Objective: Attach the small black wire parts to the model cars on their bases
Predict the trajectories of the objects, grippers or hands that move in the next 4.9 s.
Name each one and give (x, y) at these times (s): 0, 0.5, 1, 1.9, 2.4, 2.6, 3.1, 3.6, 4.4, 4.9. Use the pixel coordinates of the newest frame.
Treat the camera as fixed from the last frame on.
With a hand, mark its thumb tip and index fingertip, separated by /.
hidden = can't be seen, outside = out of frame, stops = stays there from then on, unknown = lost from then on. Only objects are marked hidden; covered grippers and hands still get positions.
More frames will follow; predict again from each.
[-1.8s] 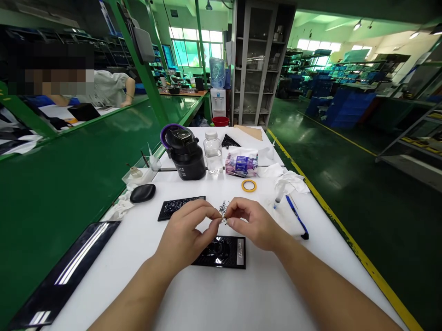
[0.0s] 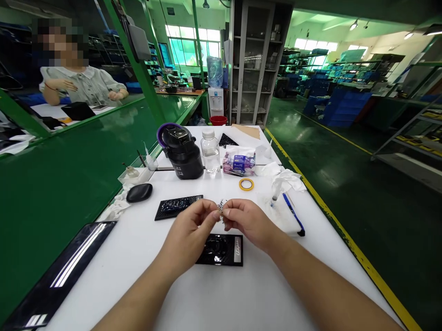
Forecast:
black model car on base: (218, 249) (218, 249) (218, 249) (153, 303) (155, 304) (156, 300) (147, 301) (147, 305) (149, 303) (151, 302)
left hand: (219, 210)/(217, 217) (217, 215)/(222, 218) (214, 213)/(217, 219) (129, 314)/(137, 310) (142, 307)/(149, 304) (142, 307)/(150, 304) (143, 296)/(138, 277) (146, 294)/(137, 275) (142, 288)/(144, 266) (139, 280)/(143, 262)
right hand: (222, 214)/(223, 219) (223, 215)/(223, 219) (223, 211)/(222, 220) outside/(163, 299) outside/(158, 295) outside/(156, 300) outside/(154, 299) outside/(155, 302) outside/(157, 304) outside/(157, 305)

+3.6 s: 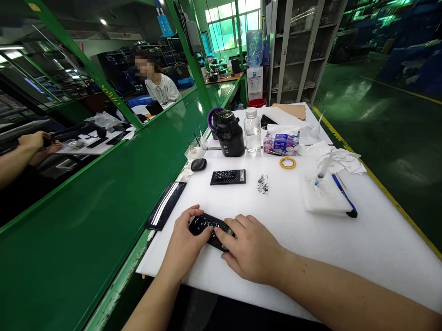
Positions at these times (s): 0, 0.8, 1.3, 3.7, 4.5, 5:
black model car on base: (211, 231) (212, 231) (214, 231) outside stops
black model car on base: (228, 177) (228, 177) (228, 177) (228, 177) (234, 178) (253, 236)
left hand: (209, 225)/(202, 213) (207, 221)/(206, 209) (204, 216)/(204, 207) (69, 248)/(54, 243) (240, 190)/(245, 167) (257, 257)/(268, 217)
right hand: (223, 256)/(215, 231) (222, 252)/(216, 232) (222, 253)/(217, 233) (267, 197)/(266, 195) (276, 195)/(275, 199) unknown

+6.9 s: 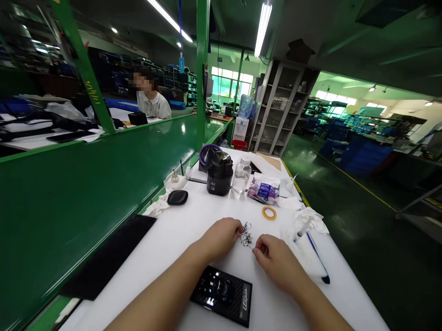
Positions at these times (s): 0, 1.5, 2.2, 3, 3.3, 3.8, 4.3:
small black wire part: (242, 231) (257, 245) (261, 240) (261, 241) (262, 239) (264, 240) hidden
left hand: (237, 235)/(242, 237) (255, 245)/(258, 247) (255, 244)/(258, 242) (260, 238)/(256, 249) (259, 237)/(257, 239) (259, 239)/(264, 244) unknown
right hand: (259, 251)/(258, 256) (257, 246)/(252, 245) (264, 241)/(261, 246) (264, 247)/(264, 251) (265, 239)/(263, 246) (267, 241)/(264, 246) outside/(234, 276)

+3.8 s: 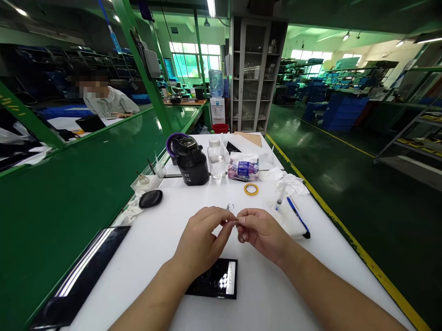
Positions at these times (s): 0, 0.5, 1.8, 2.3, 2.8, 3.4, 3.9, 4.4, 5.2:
black model car on base: (211, 279) (206, 278) (181, 276) stops
right hand: (238, 220)/(238, 225) (228, 311)/(214, 262) (199, 300)/(184, 277) (199, 301)/(183, 278) (200, 300)/(183, 278) (202, 298)/(184, 276) (202, 297)/(185, 276) (202, 296)/(184, 275) (203, 305)/(188, 273)

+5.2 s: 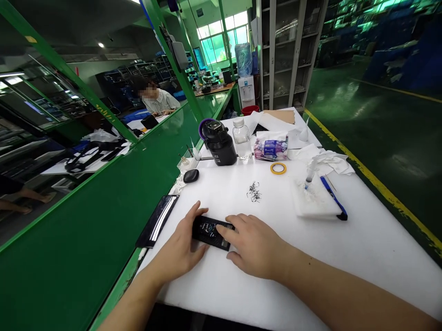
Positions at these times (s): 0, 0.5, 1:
black model car on base: (212, 233) (114, 276) outside
right hand: (229, 253)/(217, 229) (233, 246)/(226, 236) (239, 246)/(228, 245)

